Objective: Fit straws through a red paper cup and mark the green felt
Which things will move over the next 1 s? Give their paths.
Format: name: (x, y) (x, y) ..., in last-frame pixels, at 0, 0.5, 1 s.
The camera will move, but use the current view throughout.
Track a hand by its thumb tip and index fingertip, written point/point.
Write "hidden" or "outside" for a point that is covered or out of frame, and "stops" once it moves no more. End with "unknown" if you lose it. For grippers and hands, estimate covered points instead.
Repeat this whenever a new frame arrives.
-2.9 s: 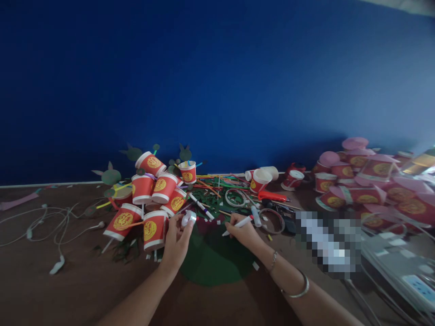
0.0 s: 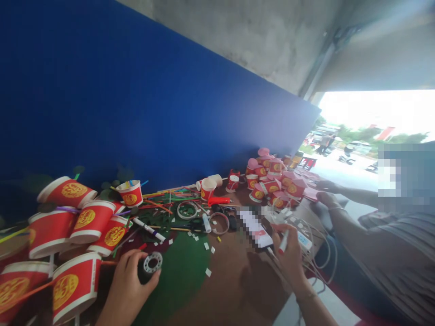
white marker with red end: (285, 240) (290, 241) (276, 243)
left hand: (156, 266)/(146, 256) (157, 265)/(143, 250) (145, 259)/(138, 253)
right hand: (276, 232)/(277, 227) (282, 238)/(283, 230) (271, 243)/(269, 230)

